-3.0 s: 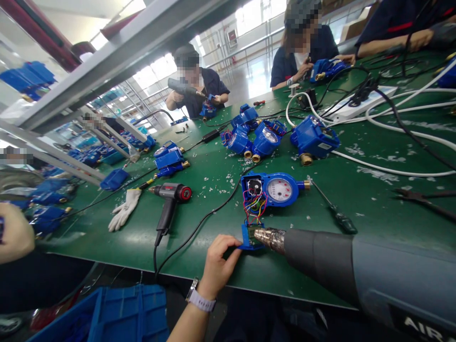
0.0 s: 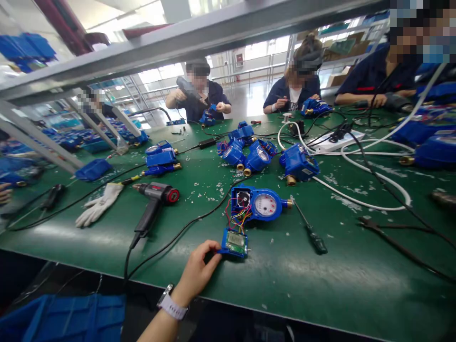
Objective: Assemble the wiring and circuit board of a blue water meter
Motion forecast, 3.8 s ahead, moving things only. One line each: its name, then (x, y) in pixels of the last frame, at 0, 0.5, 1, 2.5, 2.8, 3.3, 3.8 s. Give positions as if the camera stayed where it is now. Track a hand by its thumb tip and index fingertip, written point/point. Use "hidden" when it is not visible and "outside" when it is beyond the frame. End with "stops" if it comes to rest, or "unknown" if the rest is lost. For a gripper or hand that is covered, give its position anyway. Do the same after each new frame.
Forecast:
green-handled screwdriver: (311, 233) (311, 233) hidden (293, 258) (290, 258) (286, 256) (288, 253)
LCD circuit board in blue holder: (235, 243) (240, 249) (242, 252) (261, 275) stops
left hand: (220, 254)/(221, 252) (225, 260)/(225, 258) (227, 265)/(227, 264) (250, 297)/(243, 276) (245, 270)/(239, 267) (244, 259)/(239, 262) (247, 256)/(239, 261)

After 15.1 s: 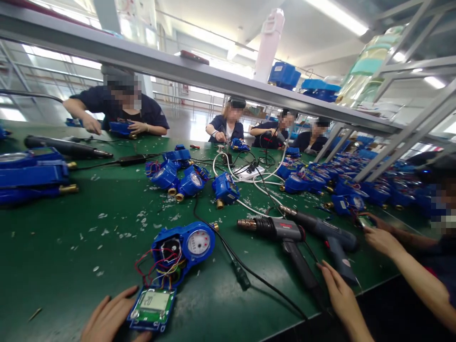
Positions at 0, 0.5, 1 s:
right hand: (323, 265)/(320, 263) (315, 247)/(324, 239) (289, 263)/(289, 245)

